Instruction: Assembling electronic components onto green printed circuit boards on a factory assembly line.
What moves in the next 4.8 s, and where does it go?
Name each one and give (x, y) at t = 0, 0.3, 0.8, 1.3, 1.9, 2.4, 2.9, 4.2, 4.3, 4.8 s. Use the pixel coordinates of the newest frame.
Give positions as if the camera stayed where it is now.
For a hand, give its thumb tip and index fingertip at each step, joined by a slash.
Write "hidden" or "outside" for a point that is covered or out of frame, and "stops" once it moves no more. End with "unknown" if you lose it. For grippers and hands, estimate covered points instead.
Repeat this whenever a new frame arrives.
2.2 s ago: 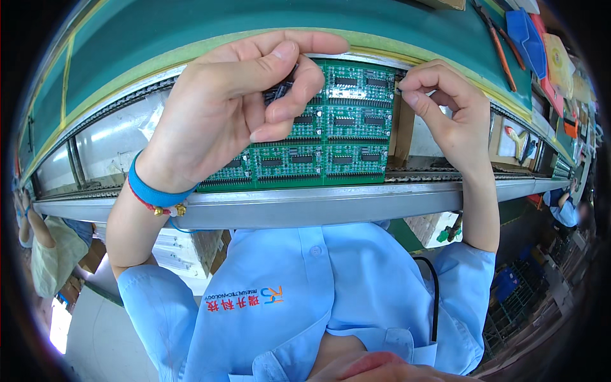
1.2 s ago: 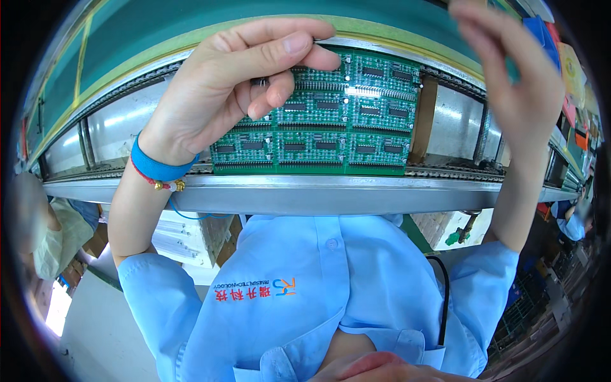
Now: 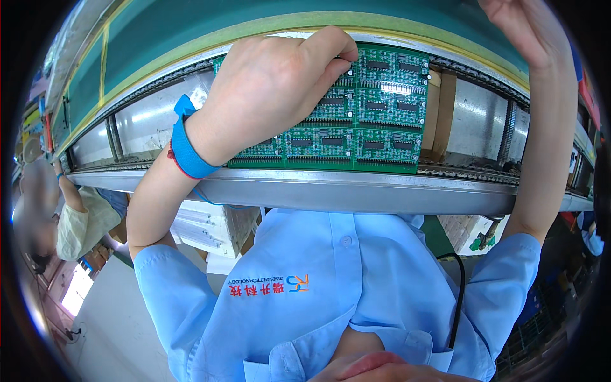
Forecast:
handful of small black capacitors: hidden hidden (276, 70) (254, 56) (257, 76) (261, 96) hidden hidden hidden hidden
small black capacitor: hidden hidden (423, 75) (439, 100) (426, 116) stops
small black capacitor: hidden hidden hidden (271, 53) (305, 66) (316, 83) (327, 99) (352, 99) (354, 110) (354, 110)
small black capacitor: hidden hidden hidden hidden hidden hidden hidden hidden (447, 134) (424, 150)
left hand: (336, 67)/(343, 54) (333, 67)/(341, 57) (278, 31)/(317, 26) (265, 46)/(296, 36) (293, 59)/(328, 55) (265, 41)/(293, 59) (308, 90)/(328, 88) (337, 104)/(333, 97) (308, 82)/(310, 76) (309, 61)/(338, 66)

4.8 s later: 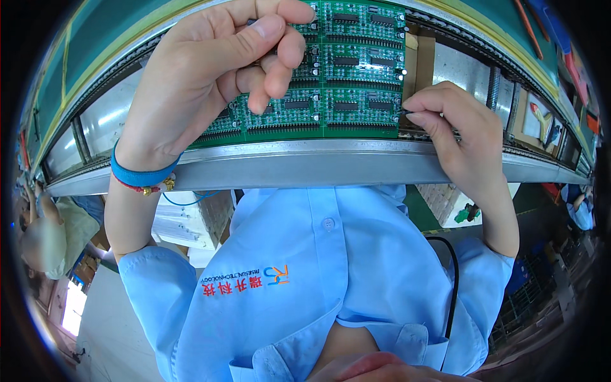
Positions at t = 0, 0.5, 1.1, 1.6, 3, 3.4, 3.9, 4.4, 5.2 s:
handful of small black capacitors: hidden (253, 39) hidden hidden (157, 53) hidden hidden hidden hidden
small black capacitor: hidden hidden (308, 82) (311, 107) (326, 115) stops
small black capacitor: hidden hidden hidden hidden hidden hidden (228, 19) (232, 26) (236, 31)
left hand: (267, 13)/(302, 19) (274, 36)/(302, 40) (293, 76)/(307, 77) (305, 113)/(294, 107) outside (174, 22)/(197, 20) (208, 21)/(223, 25) (223, 32)/(212, 30) (218, 17)/(198, 19)
right hand: (415, 112)/(415, 104) (416, 125)/(415, 111) (441, 54)/(428, 36) (421, 42)/(423, 27) unknown

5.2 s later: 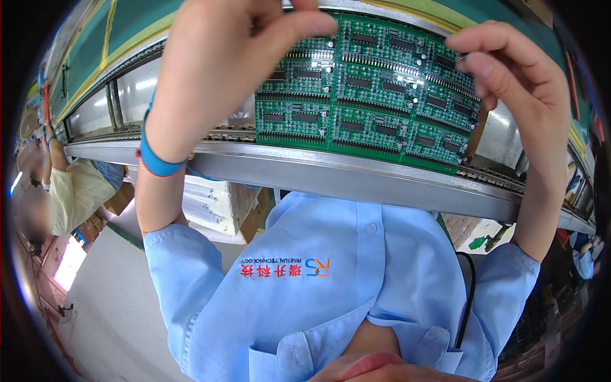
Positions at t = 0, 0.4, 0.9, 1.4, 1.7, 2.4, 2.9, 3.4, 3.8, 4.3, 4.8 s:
green circuit board panel: (373, 88) (373, 88) (373, 88) (373, 88) (373, 88) (373, 88) (373, 88) (373, 88) (373, 88) (365, 90) (398, 95)
small black capacitor: (461, 57) (385, 69) (337, 77) (337, 88) hidden hidden hidden hidden hidden hidden hidden
small black capacitor: hidden hidden hidden hidden (320, 20) (316, 117) (316, 132) (320, 133) (320, 133) hidden hidden
left hand: (313, 23)/(290, 19) (219, 15)/outside outside outside (292, 12)/(324, 14) (300, 123)/(301, 106) (299, 130)/(304, 118) (252, 22)/(266, 7) outside outside outside
right hand: (474, 55)/(452, 38) (389, 73)/(378, 57) (361, 79)/(342, 79) (364, 80)/(339, 79) (404, 96)/(389, 76) (452, 98)/(450, 74) (454, 105)/(446, 79) (446, 105)/(439, 89) (370, 213)/(359, 205) (365, 183)/(352, 164) (398, 179)/(388, 160)

